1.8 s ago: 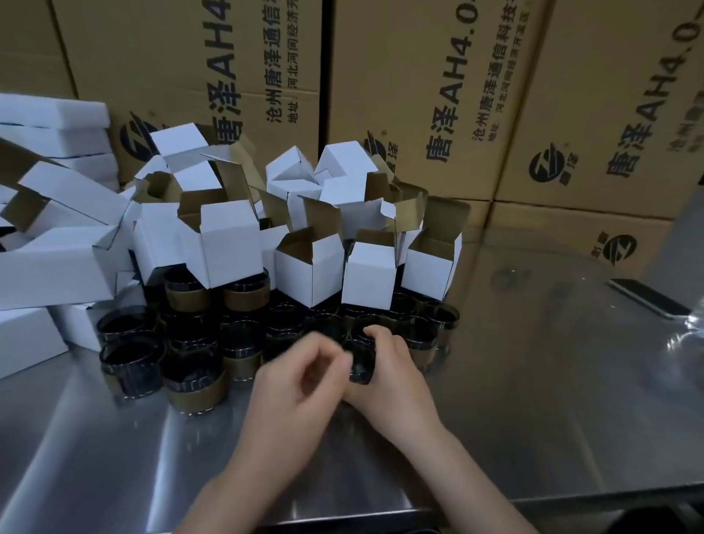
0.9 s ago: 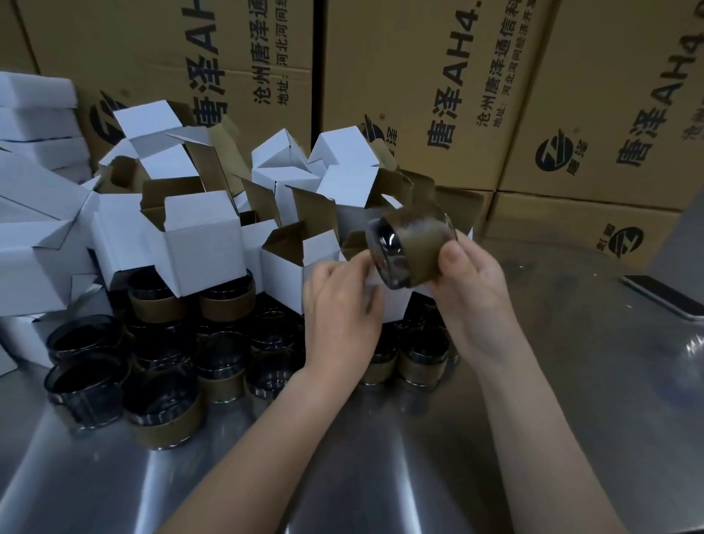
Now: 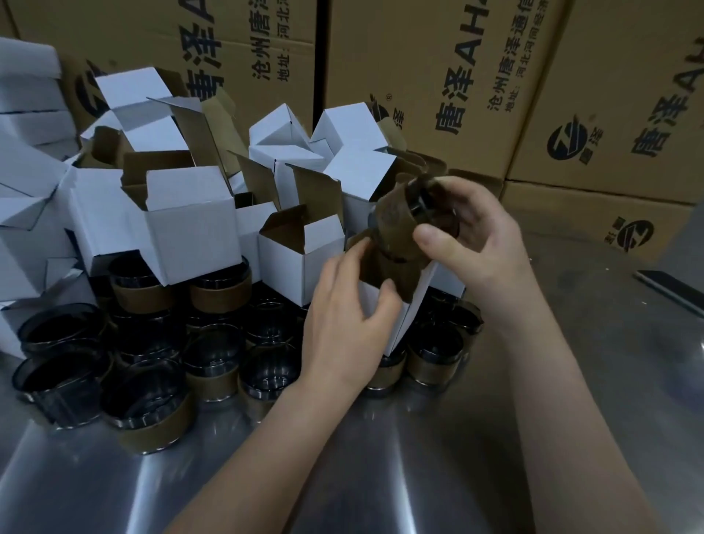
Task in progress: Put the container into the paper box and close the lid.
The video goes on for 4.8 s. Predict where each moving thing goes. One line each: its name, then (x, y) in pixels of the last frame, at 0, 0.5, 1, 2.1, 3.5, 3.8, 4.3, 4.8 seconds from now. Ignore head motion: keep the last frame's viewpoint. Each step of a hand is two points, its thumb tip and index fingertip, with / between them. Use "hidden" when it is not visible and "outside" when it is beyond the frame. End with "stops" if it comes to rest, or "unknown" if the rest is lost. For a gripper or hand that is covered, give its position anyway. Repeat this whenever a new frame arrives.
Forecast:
dark glass container with brown band: (411, 219) (401, 234) (397, 250) (399, 272) hidden hidden hidden hidden
small white paper box: (396, 299) (382, 304) (384, 299) (393, 306) (379, 303) (379, 305) (378, 309) (378, 310)
left hand: (393, 280)/(380, 237) (403, 287)/(369, 232) (411, 291)/(363, 230) (421, 316)/(363, 222) (344, 237)/(369, 239) (366, 252)/(341, 240) (374, 266)/(380, 255) (372, 279)/(376, 269)
right hand: (418, 227)/(422, 185) (419, 254)/(397, 202) (417, 259)/(376, 225) (407, 293)/(405, 266) (425, 251)/(393, 239) (409, 247)/(393, 247) (408, 265)/(395, 253) (407, 276)/(398, 263)

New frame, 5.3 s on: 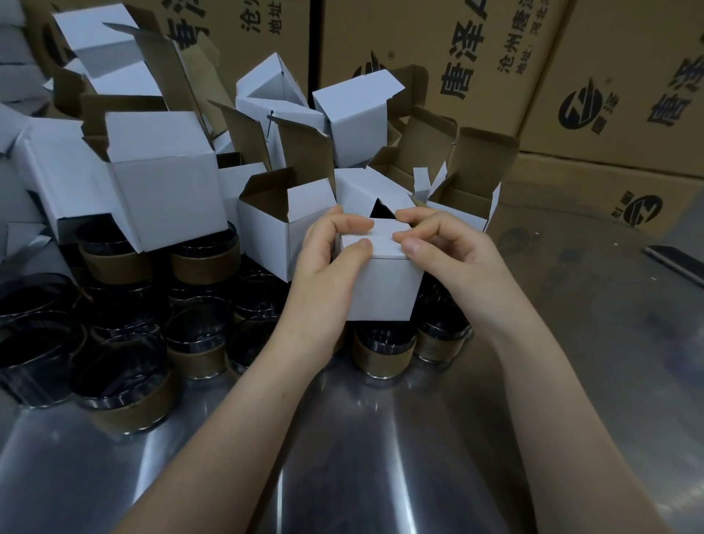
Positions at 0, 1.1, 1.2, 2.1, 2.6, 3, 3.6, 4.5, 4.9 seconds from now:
small white paper box: (381, 274) (509, 238) (522, 236) (579, 247) (561, 228) stops
small white paper box: (463, 212) (463, 212) (463, 212) (463, 212) (463, 212) (440, 216) (508, 183) (380, 234) (378, 238)
left hand: (366, 232)/(372, 224) (370, 234)/(383, 226) (372, 244)/(390, 239) (393, 273)/(410, 272) (395, 276)/(413, 273) (392, 276)/(409, 276) (393, 268)/(407, 251) (396, 253)/(338, 176) (397, 252)/(334, 190)
right hand: (401, 244)/(397, 248) (552, 225)/(575, 203) (591, 227)/(622, 219) (608, 256)/(615, 242) (560, 234)/(591, 213) (473, 195)/(503, 163) (556, 173)/(607, 143) (487, 214)/(462, 239) (432, 308)/(429, 278)

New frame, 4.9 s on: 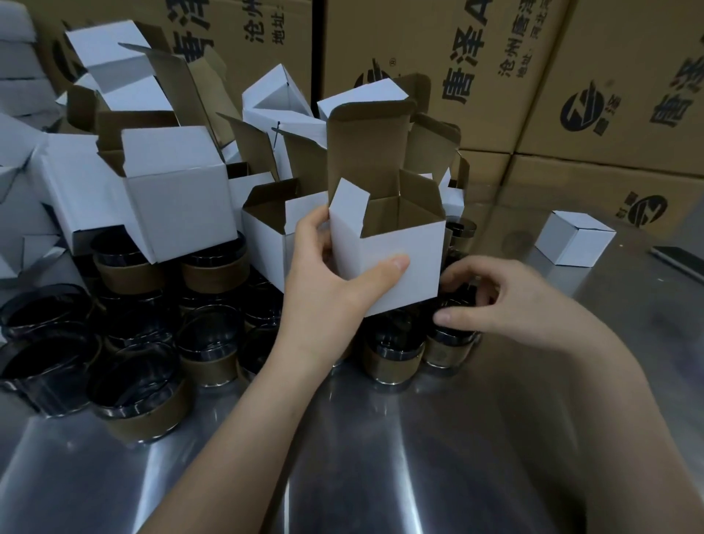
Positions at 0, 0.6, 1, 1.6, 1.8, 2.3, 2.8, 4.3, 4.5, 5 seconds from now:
small white paper box: (388, 249) (390, 261) (392, 268) (390, 272) (391, 271) (393, 271) (390, 272) (396, 274) (396, 277) (393, 279)
dark glass container with brown band: (449, 339) (452, 329) (476, 294) (397, 160) (397, 182) (404, 205) (395, 233) (402, 254) hidden hidden
left hand: (405, 260)/(342, 199) (406, 267)/(352, 179) (403, 275)/(377, 196) (413, 282)/(370, 206) (413, 283)/(370, 207) (411, 286)/(362, 204) (409, 285)/(362, 202) (411, 277)/(382, 214) (383, 228)/(386, 212) (373, 245)/(344, 188)
right hand: (440, 313)/(436, 284) (443, 326)/(443, 286) (492, 295)/(463, 253) (433, 151)/(398, 124) (428, 186)/(407, 130) (420, 219)/(409, 151) (382, 256)/(384, 200) (420, 208)/(424, 188) (408, 220)/(418, 179) (405, 228)/(408, 198)

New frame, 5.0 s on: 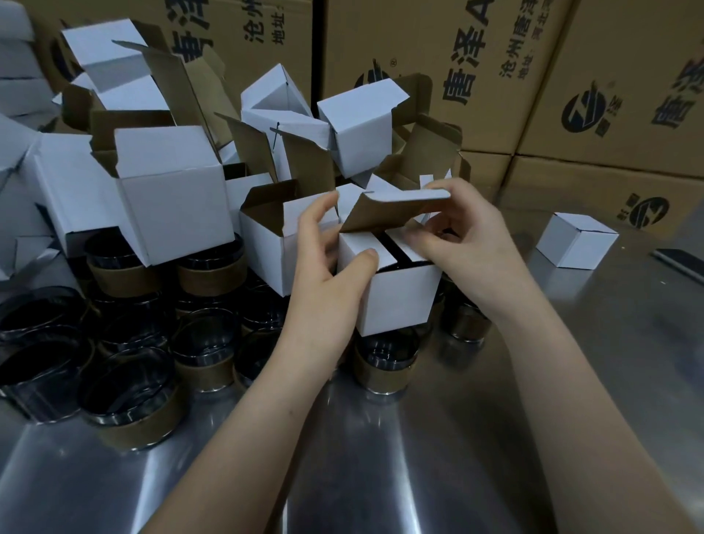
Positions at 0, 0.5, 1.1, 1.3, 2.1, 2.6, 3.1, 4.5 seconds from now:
small white paper box: (393, 283) (396, 284) (400, 286) (398, 288) (397, 288) (398, 285) (401, 271) (532, 251)
left hand: (372, 248)/(343, 190) (365, 238)/(388, 232) (399, 252)/(400, 226) (399, 255)/(405, 237) (397, 258)/(406, 243) (392, 260)/(382, 223) (387, 257)/(359, 205) (391, 279)/(412, 276)
right hand: (405, 230)/(409, 200) (418, 251)/(403, 236) (417, 253)/(406, 228) (414, 254)/(404, 232) (412, 253)/(400, 247) (408, 258)/(397, 254) (389, 282)/(399, 227) (546, 246)/(545, 233)

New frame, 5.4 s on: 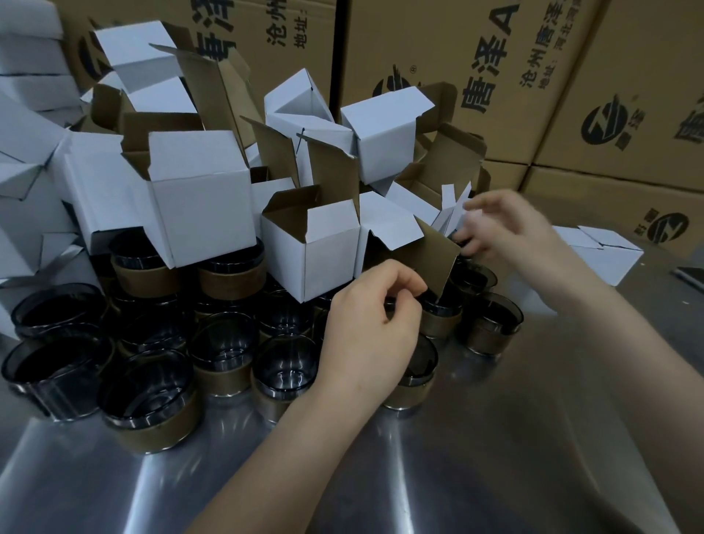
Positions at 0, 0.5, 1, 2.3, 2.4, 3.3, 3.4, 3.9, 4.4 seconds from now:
small white paper box: (395, 236) (408, 233) (469, 270) (416, 250) (414, 248) (415, 277) (416, 279) (422, 285) (467, 342)
dark glass container with brown band: (410, 375) (410, 375) (410, 375) (430, 342) (448, 327) (472, 188) (425, 180) (432, 225) (460, 291)
left hand: (407, 290)/(432, 291) (402, 286)/(417, 266) (460, 313)/(417, 202) (424, 265)/(337, 156) (421, 265)/(338, 163) (432, 296)/(358, 206) (431, 295)/(361, 207) (434, 304)/(368, 210) (466, 348)/(415, 267)
right hand: (462, 216)/(458, 209) (494, 206)/(499, 190) (521, 128)/(535, 96) (433, 349)/(408, 292) (455, 335)/(425, 286) (485, 219)/(455, 141) (451, 209)/(431, 132) (449, 250)/(412, 176) (460, 315)/(413, 252)

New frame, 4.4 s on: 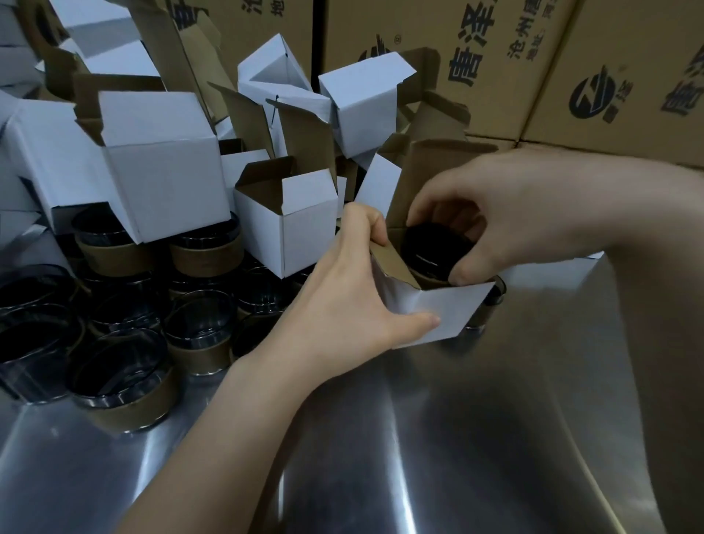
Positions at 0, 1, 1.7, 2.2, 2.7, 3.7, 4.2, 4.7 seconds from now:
small white paper box: (432, 297) (429, 346) (416, 336) (413, 330) (416, 329) (410, 332) stops
dark glass container with brown band: (436, 255) (422, 312) (410, 312) (410, 312) hidden hidden hidden hidden
left hand: (445, 317)/(392, 235) (431, 362)/(405, 308) (436, 340)/(407, 252) (408, 294)/(396, 224) (398, 302)/(423, 278) (420, 320)/(424, 293) (414, 312)/(421, 306) (411, 317)/(416, 305)
right hand: (439, 284)/(392, 222) (413, 332)/(401, 301) (452, 258)/(450, 248) (428, 289)/(423, 234) (454, 299)/(418, 277) (439, 325)/(428, 295) (426, 315)/(424, 304) (423, 340)/(401, 293)

